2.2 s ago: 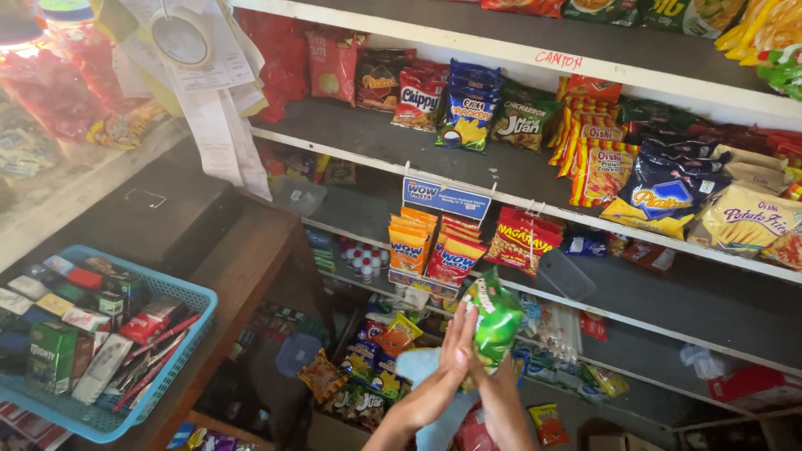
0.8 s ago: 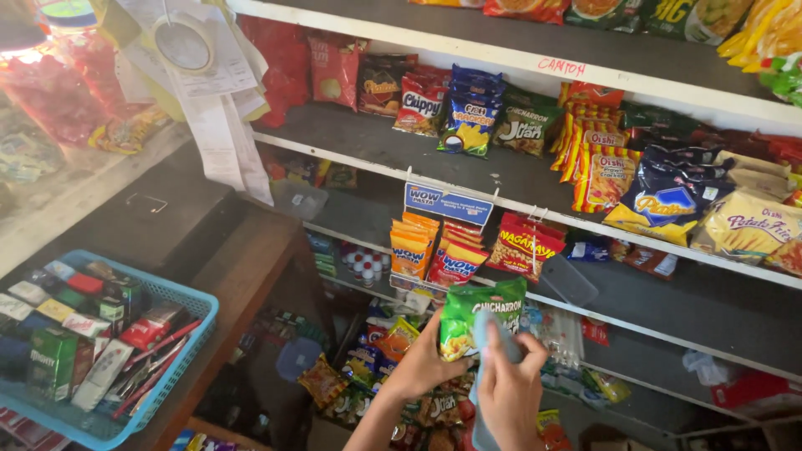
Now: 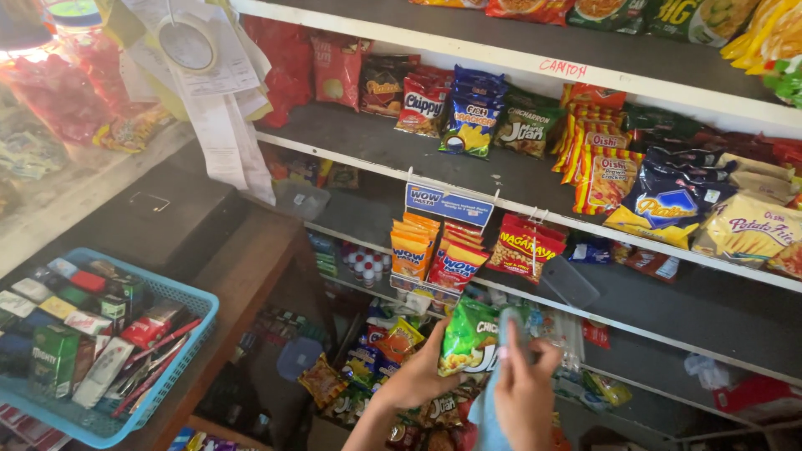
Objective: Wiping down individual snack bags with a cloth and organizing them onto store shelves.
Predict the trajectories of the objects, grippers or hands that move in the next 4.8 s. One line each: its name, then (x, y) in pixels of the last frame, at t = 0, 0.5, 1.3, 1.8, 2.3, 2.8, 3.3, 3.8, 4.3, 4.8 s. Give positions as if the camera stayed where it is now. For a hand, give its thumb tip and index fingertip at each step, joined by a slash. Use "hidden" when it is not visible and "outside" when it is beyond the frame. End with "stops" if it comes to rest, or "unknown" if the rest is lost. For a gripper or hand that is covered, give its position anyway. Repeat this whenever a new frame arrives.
green Mang Juan chicharron bag: (476, 338) (471, 331) (440, 315) (460, 329) (458, 341) (459, 332) (467, 325) (483, 321) (465, 313) (460, 313)
light blue cloth: (495, 395) (503, 399) (506, 383) (491, 389) (494, 392) (475, 394) (439, 398) (447, 399) (463, 403) (507, 410)
left hand: (462, 380)/(457, 316) (460, 372)/(445, 305) (418, 320)/(416, 302) (438, 333)/(429, 304) (455, 365)/(441, 311) (454, 358)/(439, 311) (434, 318)/(432, 293) (443, 313)/(456, 303) (426, 305)/(441, 299) (419, 304)/(433, 300)
right hand: (503, 357)/(509, 323) (511, 358)/(521, 325) (508, 362)/(514, 324) (495, 340)/(498, 306) (499, 343)/(499, 309) (479, 365)/(476, 329) (436, 386)/(442, 351) (450, 387)/(455, 347) (466, 389)/(468, 356) (519, 373)/(524, 340)

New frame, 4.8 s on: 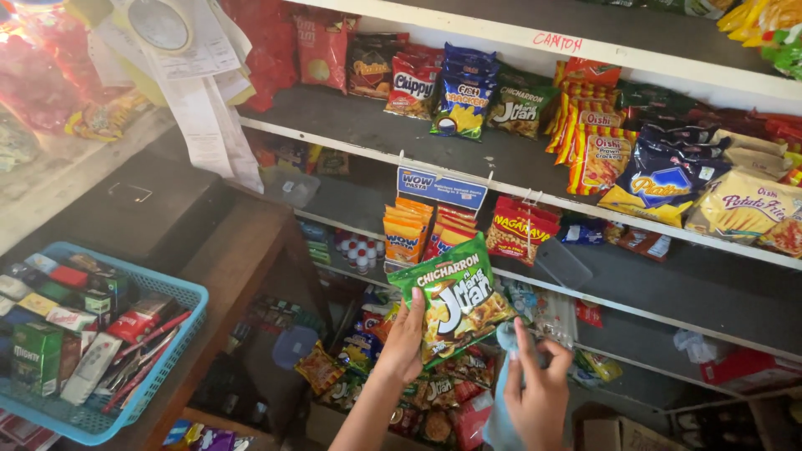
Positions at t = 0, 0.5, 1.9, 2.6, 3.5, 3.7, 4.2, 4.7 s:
green Mang Juan chicharron bag: (455, 299) (461, 302) (450, 293) (452, 310) (449, 304) (451, 306) (445, 298) (521, 196)
light blue cloth: (504, 395) (477, 379) (433, 385) (468, 384) (451, 387) (428, 401) (486, 379) (571, 288)
left hand: (413, 292)/(427, 287) (431, 299)/(425, 283) (404, 285)/(414, 290) (457, 358)/(437, 287) (444, 327)/(419, 278) (447, 319)/(430, 285) (446, 312)/(428, 276) (505, 205)/(490, 171)
right hand: (515, 357)/(519, 324) (484, 329)/(493, 306) (434, 376)/(430, 344) (482, 341)/(478, 301) (460, 345)/(469, 303) (440, 368)/(440, 340) (502, 335)/(509, 312) (546, 272)/(522, 241)

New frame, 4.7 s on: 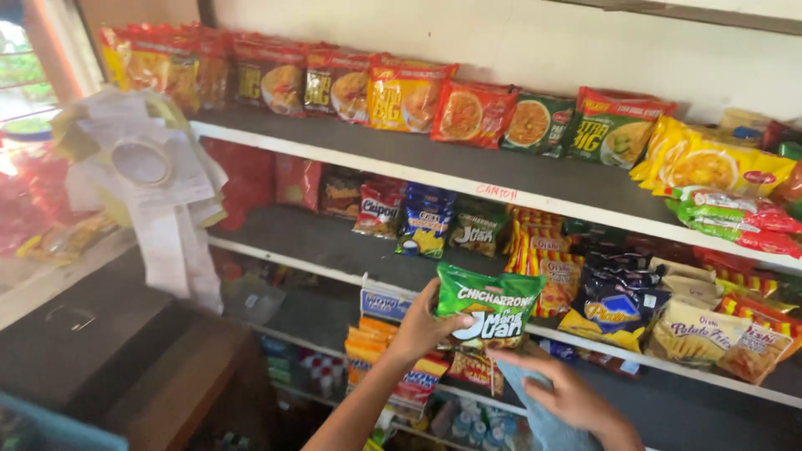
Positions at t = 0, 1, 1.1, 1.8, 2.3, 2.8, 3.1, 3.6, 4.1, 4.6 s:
green Mang Juan chicharron bag: (487, 308) (478, 230) (480, 231) (471, 231) (472, 232) (487, 234) stops
light blue cloth: (545, 407) (505, 333) (506, 337) (507, 335) (506, 335) (524, 327) (526, 429) outside hidden hidden
left hand: (473, 317)/(458, 281) (457, 269)/(458, 243) (456, 268)/(461, 246) (449, 270)/(457, 252) (447, 270)/(449, 247) (444, 265)/(450, 259) (435, 343)/(438, 337) outside outside outside
right hand: (519, 388)/(493, 353) (493, 274)/(492, 254) (496, 274)/(495, 254) (498, 273)/(493, 259) (501, 273)/(495, 263) (532, 289)/(560, 283) (536, 407)/(564, 400) outside outside outside

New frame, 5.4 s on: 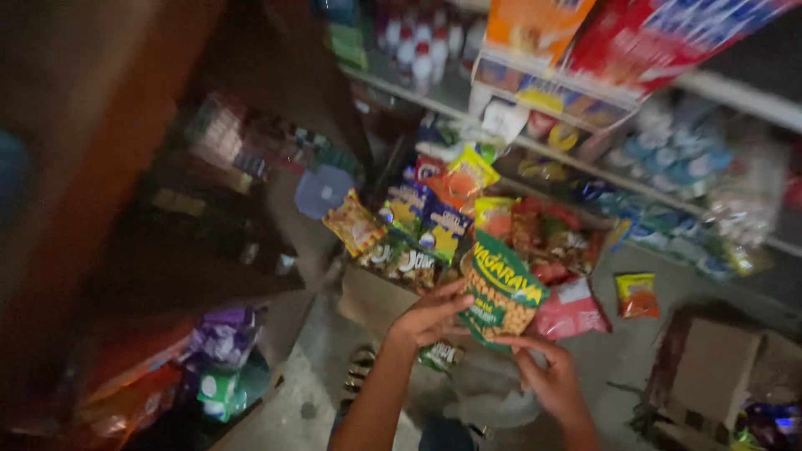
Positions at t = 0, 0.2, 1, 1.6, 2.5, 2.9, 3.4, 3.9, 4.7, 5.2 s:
light blue cloth: (495, 403) (521, 433) hidden outside hidden hidden hidden hidden hidden hidden
green Nagaraya nut bag: (499, 292) (532, 323) hidden hidden hidden hidden hidden hidden hidden hidden
left hand: (469, 298)/(476, 279) (482, 322)/(485, 278) outside/(473, 412) outside outside outside outside outside outside outside
right hand: (519, 354)/(504, 341) (549, 375)/(528, 364) unknown

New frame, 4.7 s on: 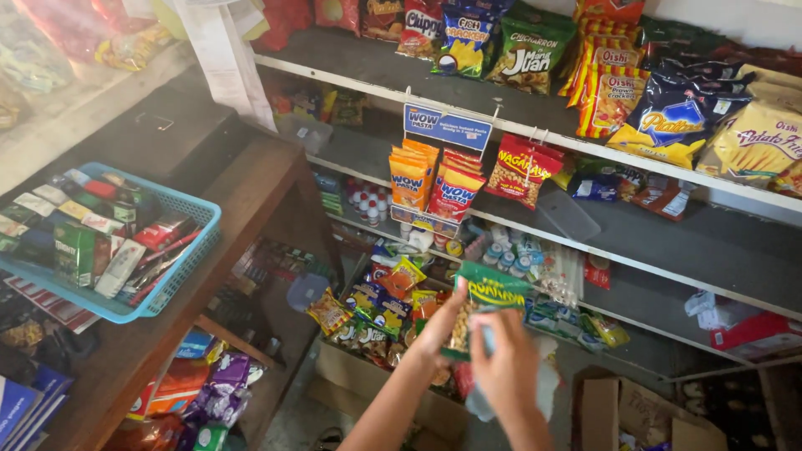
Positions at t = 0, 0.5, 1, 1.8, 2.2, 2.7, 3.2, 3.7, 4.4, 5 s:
light blue cloth: (526, 382) (520, 374) (516, 376) (470, 402) (463, 395) (400, 312) (372, 297) (366, 315) (389, 312) (413, 305)
green Nagaraya nut bag: (486, 303) (491, 305) (481, 304) (481, 326) (449, 322) (409, 256) (406, 248) (380, 250) (400, 234) (416, 246)
left hand: (458, 284)/(490, 304) (453, 296)/(468, 298) (443, 276)/(482, 290) (462, 314)/(453, 277) (445, 334)/(456, 310) (398, 265)/(426, 271) (379, 245)/(408, 250) (354, 227)/(387, 237) (366, 210)/(401, 215) (385, 224)/(420, 231)
right hand: (474, 325)/(476, 324) (464, 326)/(468, 321) (445, 338)/(449, 331) (489, 326)/(495, 308) (483, 316)/(480, 316) (423, 268)/(444, 237) (392, 272)/(393, 238) (378, 313)/(367, 285) (404, 313)/(391, 278) (444, 275)/(439, 239)

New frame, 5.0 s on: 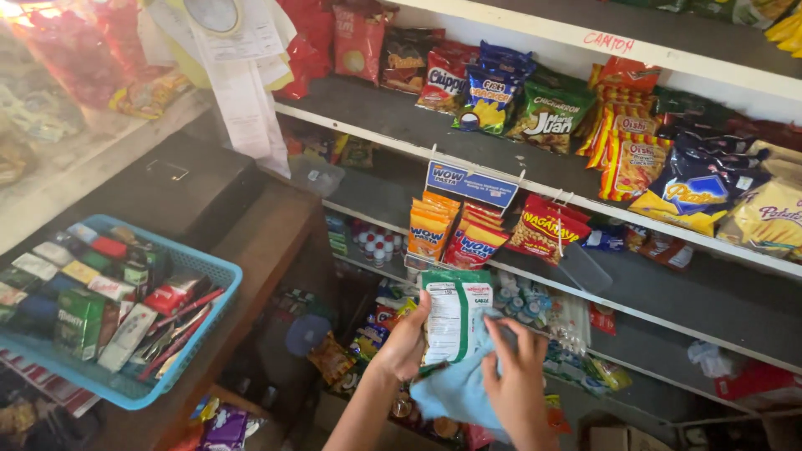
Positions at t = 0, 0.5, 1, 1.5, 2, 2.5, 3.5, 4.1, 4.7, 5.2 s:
light blue cloth: (461, 391) (451, 393) (434, 396) (480, 391) (454, 406) (452, 410) (517, 387) (477, 387) (474, 390) (464, 398)
green Nagaraya nut bag: (456, 317) (479, 322) (462, 315) (455, 319) (474, 311) (473, 324) (456, 327) (465, 337) (460, 338) (456, 333)
left hand: (424, 292)/(459, 299) (446, 314)/(472, 324) (426, 294)/(459, 302) (420, 300)/(454, 298) (434, 290)/(476, 293) (447, 296)/(473, 274) (455, 360)/(452, 318) (462, 389)/(468, 333) (440, 328)/(461, 329) (428, 320)/(453, 320)
right hand: (493, 355)/(488, 317) (464, 364)/(471, 317) (448, 391)/(443, 351) (518, 356)/(528, 319) (484, 387)/(471, 341) (457, 353)/(484, 317) (531, 345)/(540, 326) (470, 354)/(474, 331) (467, 360)/(471, 331) (467, 360)/(472, 332)

